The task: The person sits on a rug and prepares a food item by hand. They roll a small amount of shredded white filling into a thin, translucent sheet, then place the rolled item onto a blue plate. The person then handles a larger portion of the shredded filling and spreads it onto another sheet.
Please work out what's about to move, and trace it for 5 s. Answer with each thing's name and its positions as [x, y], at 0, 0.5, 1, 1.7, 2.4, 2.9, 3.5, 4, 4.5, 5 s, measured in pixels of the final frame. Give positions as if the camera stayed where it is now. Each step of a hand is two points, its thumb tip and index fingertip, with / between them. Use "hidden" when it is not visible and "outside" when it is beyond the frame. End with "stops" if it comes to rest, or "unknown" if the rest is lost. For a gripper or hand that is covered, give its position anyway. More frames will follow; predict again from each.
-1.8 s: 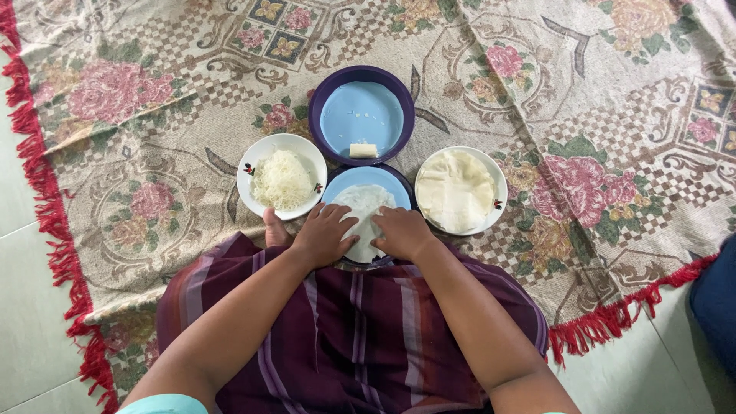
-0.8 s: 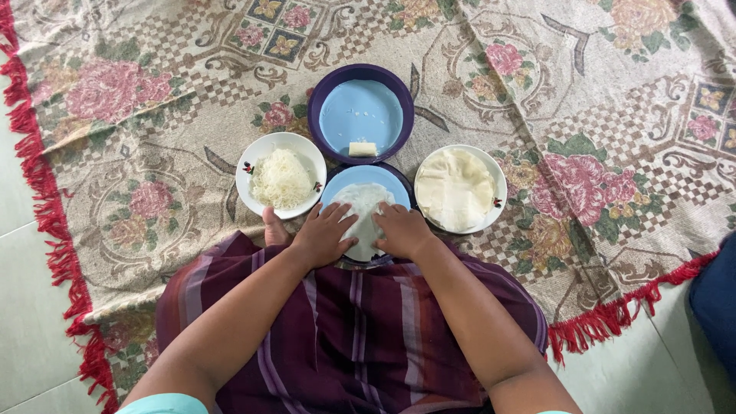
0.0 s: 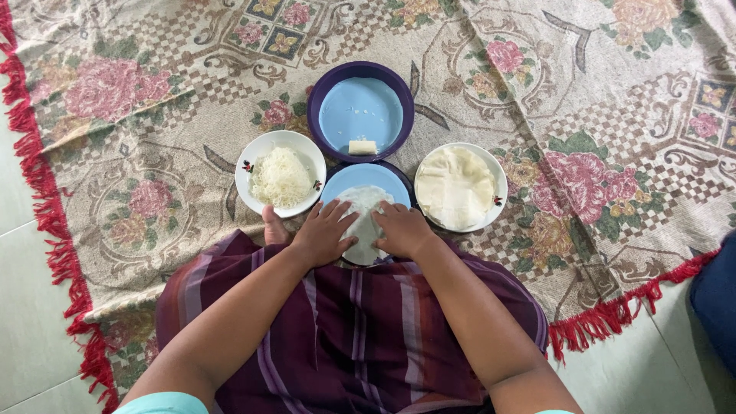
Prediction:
left hand: [357, 239]/[356, 216] [357, 240]/[357, 215] [358, 239]/[356, 215] [359, 238]/[357, 215] [357, 234]/[354, 222] [358, 233]/[354, 223] [359, 233]/[355, 226] [359, 236]/[351, 232] [358, 235]/[351, 233] [358, 239]/[347, 239]
right hand: [374, 243]/[374, 215] [372, 242]/[372, 214] [373, 243]/[372, 216] [371, 242]/[372, 217] [372, 241]/[376, 226] [371, 242]/[377, 230] [374, 246]/[382, 235] [375, 246]/[385, 236] stops

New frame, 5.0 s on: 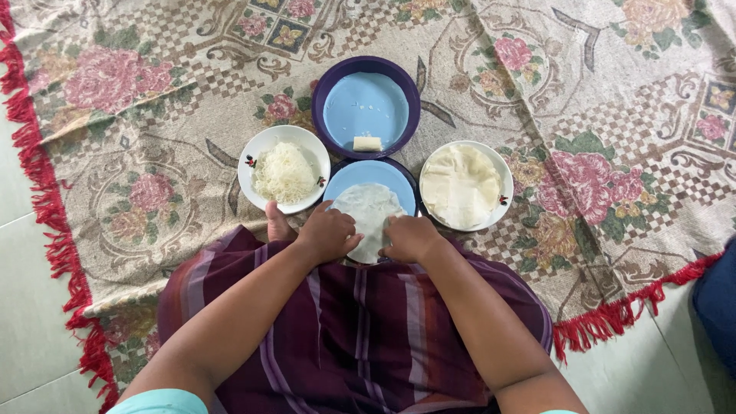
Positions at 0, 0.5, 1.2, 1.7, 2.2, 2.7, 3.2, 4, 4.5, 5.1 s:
thin translucent round wrapper sheet: [367, 222] [367, 209] [367, 209] [368, 208] [371, 210] [369, 197] [367, 197] [368, 203] stops
left hand: [361, 237]/[350, 237] [362, 233]/[359, 223] [359, 229]/[352, 225] [353, 250]/[358, 211] [355, 230]/[359, 222] [350, 201]/[352, 196] [345, 195]/[341, 193] [340, 203]/[338, 190] [362, 228]/[356, 192] [363, 236]/[361, 200]
right hand: [381, 251]/[388, 239] [379, 242]/[384, 223] [380, 244]/[382, 232] [392, 237]/[381, 214] [399, 240]/[386, 217] [389, 211]/[387, 208] [386, 197]/[390, 196] [393, 204]/[405, 180] [379, 239]/[380, 204] [378, 234]/[379, 202]

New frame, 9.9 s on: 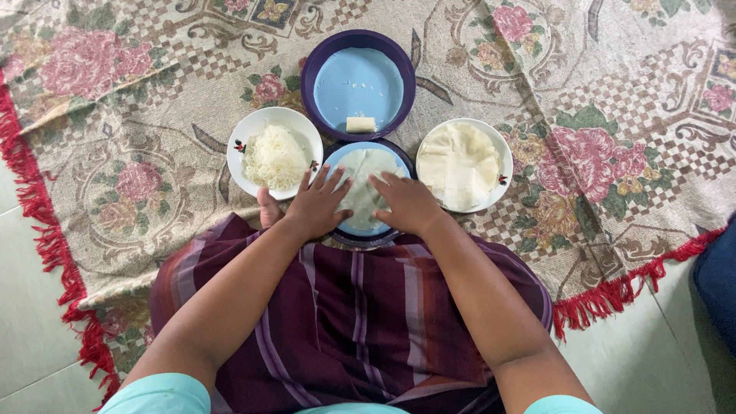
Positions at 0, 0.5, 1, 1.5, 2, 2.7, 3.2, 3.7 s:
left hand: [355, 211]/[351, 182] [354, 204]/[352, 191] [356, 208]/[350, 186] [357, 207]/[354, 192] [355, 205]/[353, 198] [355, 206]/[352, 189] stops

